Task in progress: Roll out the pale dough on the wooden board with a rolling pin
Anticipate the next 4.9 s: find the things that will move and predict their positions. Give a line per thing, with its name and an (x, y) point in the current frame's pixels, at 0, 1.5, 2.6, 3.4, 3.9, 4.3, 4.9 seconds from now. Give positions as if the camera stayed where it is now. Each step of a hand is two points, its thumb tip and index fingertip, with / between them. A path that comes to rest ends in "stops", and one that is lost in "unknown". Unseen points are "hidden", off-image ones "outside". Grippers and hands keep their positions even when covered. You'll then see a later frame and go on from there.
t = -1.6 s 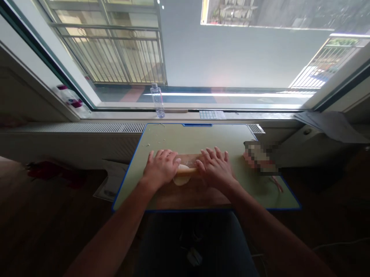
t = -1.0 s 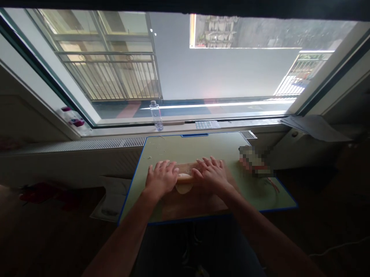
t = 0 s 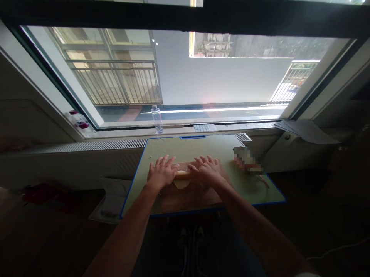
wooden rolling pin: (183, 176) (184, 176) (187, 186) (186, 181) (185, 174) (185, 171) (185, 175)
left hand: (177, 165)/(173, 158) (177, 165)/(175, 159) (177, 178)/(176, 169) (176, 172)/(175, 164) (178, 163)/(175, 157) (178, 158)/(175, 153) (178, 163)/(176, 157)
right hand: (189, 165)/(194, 158) (193, 165)/(197, 157) (195, 178)/(201, 168) (196, 171)/(198, 164) (193, 162)/(196, 154) (193, 157)/(196, 151) (194, 163)/(198, 154)

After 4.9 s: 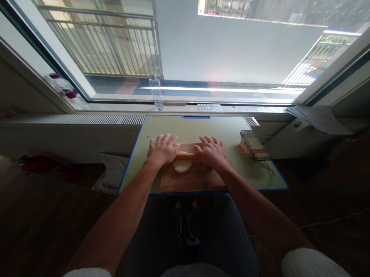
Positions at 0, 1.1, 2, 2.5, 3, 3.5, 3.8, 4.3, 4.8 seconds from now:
wooden rolling pin: (186, 156) (189, 167) (185, 158) (184, 155) (185, 159) (184, 160) (184, 157) stops
left hand: (178, 144)/(177, 137) (179, 161)/(177, 150) (176, 147)/(175, 141) (175, 133)/(173, 135) (177, 138)/(175, 142) (174, 149)/(172, 144) (175, 144)/(174, 141) (177, 139)/(175, 137) (177, 139)/(175, 138)
right hand: (196, 145)/(200, 136) (199, 160)/(205, 150) (190, 145)/(194, 141) (191, 135)/(195, 134) (192, 141)/(196, 141) (192, 152)/(194, 149) (192, 148)/(193, 143) (191, 142)/(193, 136) (191, 142)/(194, 136)

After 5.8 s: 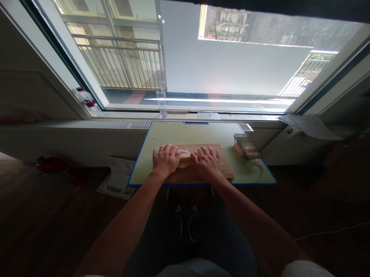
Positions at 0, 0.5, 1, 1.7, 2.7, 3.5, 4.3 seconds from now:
left hand: (179, 151)/(177, 148) (178, 156)/(177, 150) (177, 149)/(177, 144) (180, 151)/(178, 143) (180, 151)/(177, 145) (178, 146)/(176, 142) (176, 142)/(174, 140)
right hand: (193, 153)/(198, 148) (196, 157)/(197, 153) (191, 150)/(193, 142) (195, 154)/(194, 150) (195, 155)/(200, 147) (193, 149)/(198, 142) (193, 144)/(197, 138)

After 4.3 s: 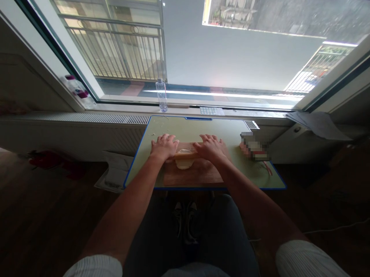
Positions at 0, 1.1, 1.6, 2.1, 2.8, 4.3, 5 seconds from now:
wooden rolling pin: (187, 156) (187, 161) (187, 152) (187, 152) (187, 153) (186, 149) (187, 155)
left hand: (177, 140)/(175, 137) (175, 151)/(175, 147) (178, 139)/(177, 137) (177, 141)/(177, 139) (178, 141)/(177, 137) (180, 136)/(179, 133) (179, 146)/(178, 143)
right hand: (196, 142)/(200, 136) (198, 155)/(205, 147) (196, 144)/(196, 142) (198, 143)/(199, 140) (198, 143)/(198, 141) (197, 139)/(199, 134) (198, 148)/(200, 144)

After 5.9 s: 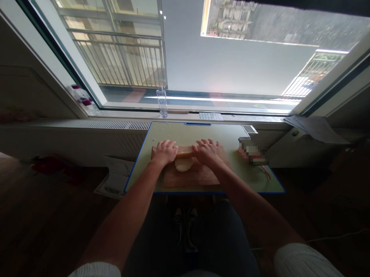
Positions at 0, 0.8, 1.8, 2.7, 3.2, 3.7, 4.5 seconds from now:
wooden rolling pin: (185, 155) (187, 165) (185, 158) (185, 159) (185, 162) (185, 164) (185, 159)
left hand: (177, 146)/(176, 142) (176, 162)/(175, 153) (176, 147)/(175, 143) (176, 150)/(174, 145) (176, 155)/(175, 149) (175, 159)/(173, 151) (176, 152)/(176, 148)
right hand: (194, 145)/(195, 144) (197, 165)/(201, 154) (195, 148)/(197, 149) (194, 151)/(198, 146) (195, 157)/(199, 151) (197, 158)/(199, 153) (196, 152)/(196, 151)

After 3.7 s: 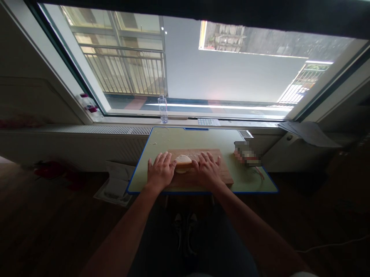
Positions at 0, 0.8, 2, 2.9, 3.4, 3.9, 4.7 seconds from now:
wooden rolling pin: (184, 165) (184, 161) (184, 158) (185, 166) (185, 158) (185, 159) (184, 165)
left hand: (174, 161)/(173, 154) (176, 155)/(175, 151) (177, 148)/(176, 146) (177, 160)/(175, 154) (179, 148)/(178, 146) (178, 149)/(178, 146) (176, 159)/(175, 153)
right hand: (195, 160)/(197, 155) (194, 154)/(195, 153) (193, 148)/(195, 147) (194, 161)/(198, 155) (193, 150)/(195, 145) unknown

